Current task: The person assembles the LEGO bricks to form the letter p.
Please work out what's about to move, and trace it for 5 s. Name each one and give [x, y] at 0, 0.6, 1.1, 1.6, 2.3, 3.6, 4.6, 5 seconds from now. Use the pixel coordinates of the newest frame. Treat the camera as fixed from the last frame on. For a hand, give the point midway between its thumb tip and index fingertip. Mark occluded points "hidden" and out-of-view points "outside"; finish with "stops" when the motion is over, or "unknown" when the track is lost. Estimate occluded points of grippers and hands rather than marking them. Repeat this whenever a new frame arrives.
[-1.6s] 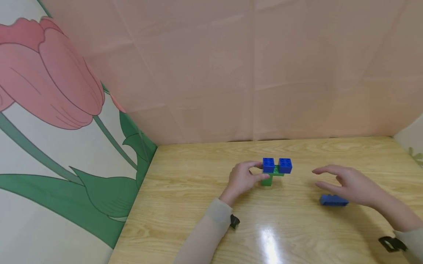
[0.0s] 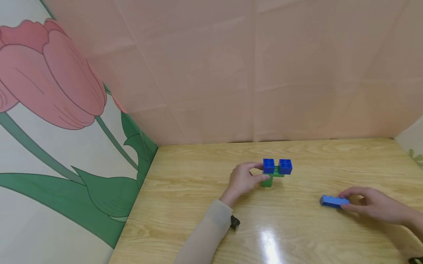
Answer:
light blue flat LEGO brick: [335, 202] [337, 202] [332, 186] [320, 171] [309, 158] [280, 157] [276, 160] [276, 160]
right hand: [349, 202] [351, 204] [346, 188] [334, 174] [322, 164] [295, 164] [290, 164] [287, 160]

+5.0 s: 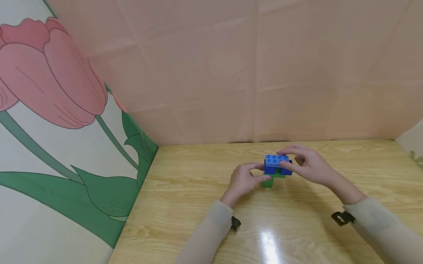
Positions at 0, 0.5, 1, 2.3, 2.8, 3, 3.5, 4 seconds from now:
light blue flat LEGO brick: [277, 161] [276, 161] [276, 158] [277, 155] [277, 157] [276, 155] [275, 152] [270, 157]
right hand: [288, 160] [286, 161] [286, 157] [300, 162] [299, 165] [298, 165] [296, 161] [290, 165]

